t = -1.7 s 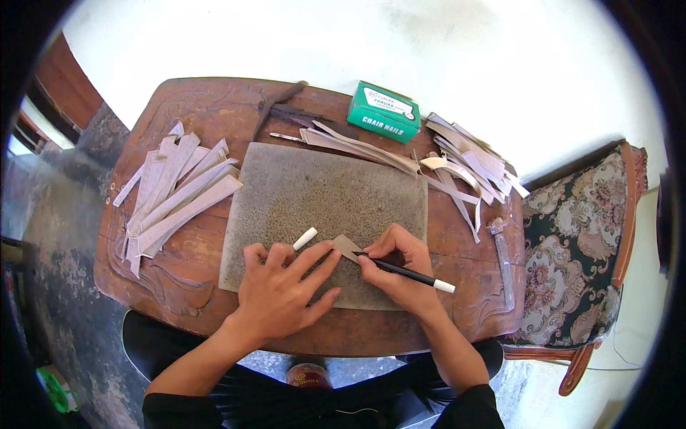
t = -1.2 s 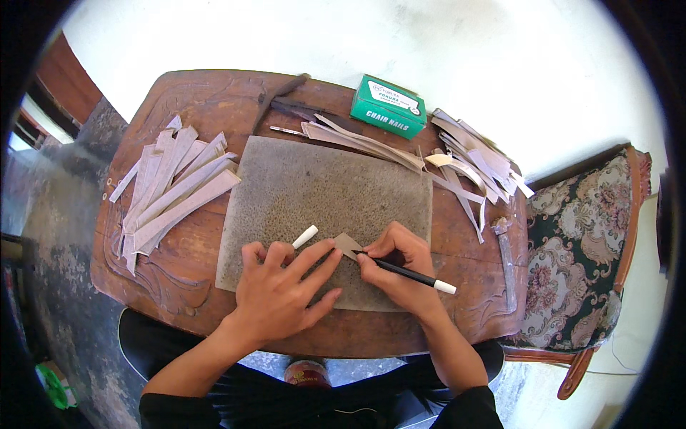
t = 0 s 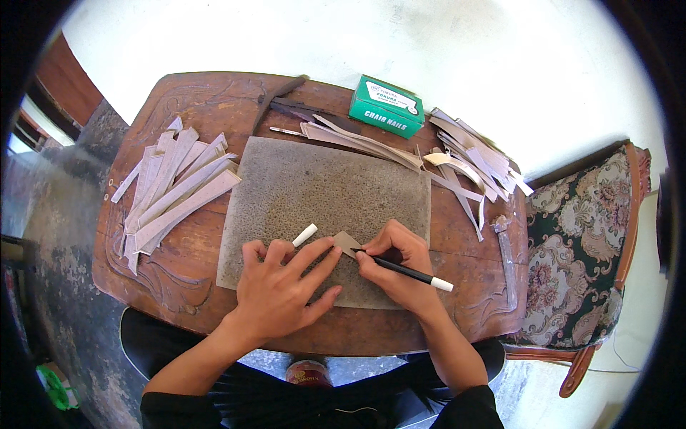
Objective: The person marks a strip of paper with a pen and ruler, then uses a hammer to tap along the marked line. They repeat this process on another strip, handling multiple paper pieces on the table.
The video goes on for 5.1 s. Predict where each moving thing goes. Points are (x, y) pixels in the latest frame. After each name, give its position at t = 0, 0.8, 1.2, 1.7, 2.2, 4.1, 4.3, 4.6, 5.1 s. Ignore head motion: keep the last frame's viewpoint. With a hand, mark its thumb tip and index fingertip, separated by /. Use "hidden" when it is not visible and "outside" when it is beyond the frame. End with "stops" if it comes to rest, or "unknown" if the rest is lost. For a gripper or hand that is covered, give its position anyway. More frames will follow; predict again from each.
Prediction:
black marker pen with white end: (404, 270) (417, 275) (409, 273) (408, 272) (407, 272) (412, 279) (412, 275) (411, 275) (426, 283)
tan strip with flared ends: (346, 243) (352, 247) (350, 245) (349, 245) (349, 245) (351, 249) (351, 248) (351, 245) (358, 251)
right hand: (359, 256)/(371, 253) (369, 263)/(381, 254) (365, 262)/(377, 257) (365, 262)/(377, 257) (364, 260)/(376, 256) (370, 268)/(381, 265) (370, 264)/(382, 261) (370, 265)/(381, 261) (382, 266)/(395, 259)

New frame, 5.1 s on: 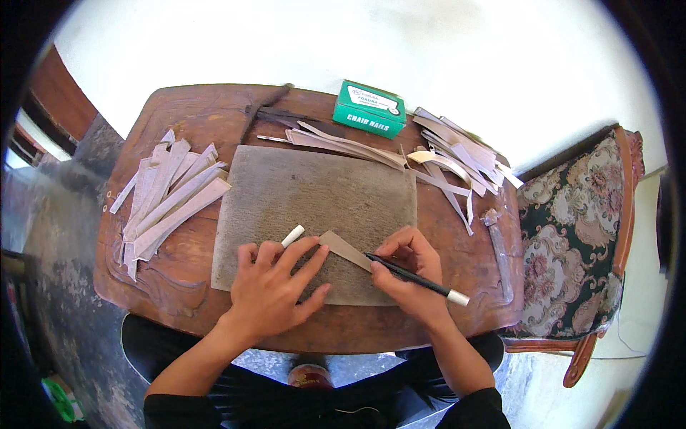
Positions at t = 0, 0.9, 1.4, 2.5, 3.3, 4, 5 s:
right hand: (371, 264)/(383, 256) (365, 266)/(376, 262) (364, 266)/(376, 262) (367, 273)/(379, 271) stops

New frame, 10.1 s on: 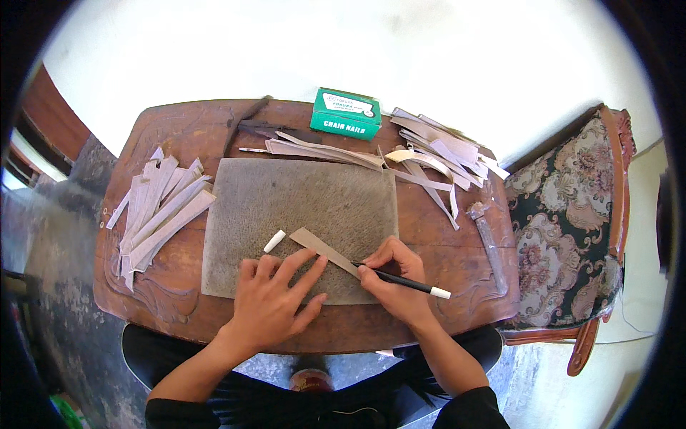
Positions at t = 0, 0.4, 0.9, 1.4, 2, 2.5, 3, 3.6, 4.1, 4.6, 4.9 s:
black marker pen with white end: (402, 280) (403, 288) (402, 288) (401, 288) (410, 288) (406, 290) (405, 291) (406, 292) stops
left hand: (317, 297)/(321, 260) (321, 297)/(321, 261) (319, 299)/(320, 262) (321, 298)/(320, 262) (317, 299)/(321, 261) (323, 302)/(332, 267) (323, 302)/(331, 269) (324, 302)/(332, 268) (324, 302)/(331, 266) (326, 305)/(335, 271) (327, 305)/(335, 271)
right hand: (359, 269)/(372, 268) (362, 279)/(373, 275) (361, 278)/(373, 275) (360, 279)/(372, 276) (366, 279)/(378, 276) (367, 282)/(378, 279) (366, 281)/(378, 278) (366, 281)/(378, 278) (367, 280)/(379, 280) (369, 282)/(379, 279) (371, 285)/(380, 281)

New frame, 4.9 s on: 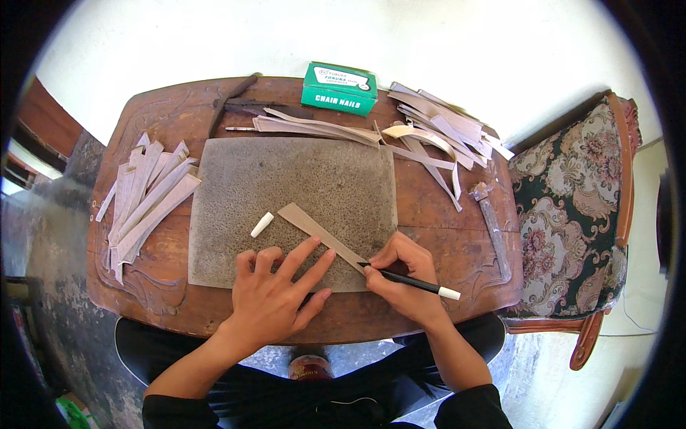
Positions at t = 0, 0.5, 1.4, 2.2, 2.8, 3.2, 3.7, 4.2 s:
black marker pen with white end: (409, 281) (408, 280) (422, 289) (414, 286) (414, 285) (418, 281) (421, 285) (413, 279)
right hand: (367, 270)/(377, 266) (366, 269)/(377, 266) (376, 280)/(388, 276) (372, 274)/(384, 271) (372, 275)/(384, 272) (372, 270)/(384, 269) (377, 262)/(391, 264) (369, 265)/(381, 263)

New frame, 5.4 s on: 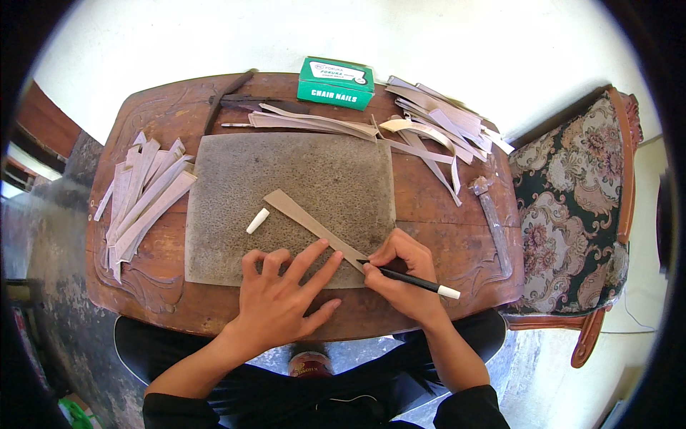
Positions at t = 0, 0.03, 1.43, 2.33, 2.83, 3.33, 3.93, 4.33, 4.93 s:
black marker pen with white end: (409, 279) (410, 280) (415, 278) (426, 279) (423, 281) (421, 281) (420, 281) (438, 276) (425, 285)
right hand: (367, 266)/(378, 262) (367, 267)/(378, 263) (372, 268)/(384, 265) (378, 271)/(394, 269) (380, 273)/(393, 268) (379, 273)/(391, 268) (378, 272)/(390, 267) (390, 270)/(400, 260) (383, 276)/(395, 271)

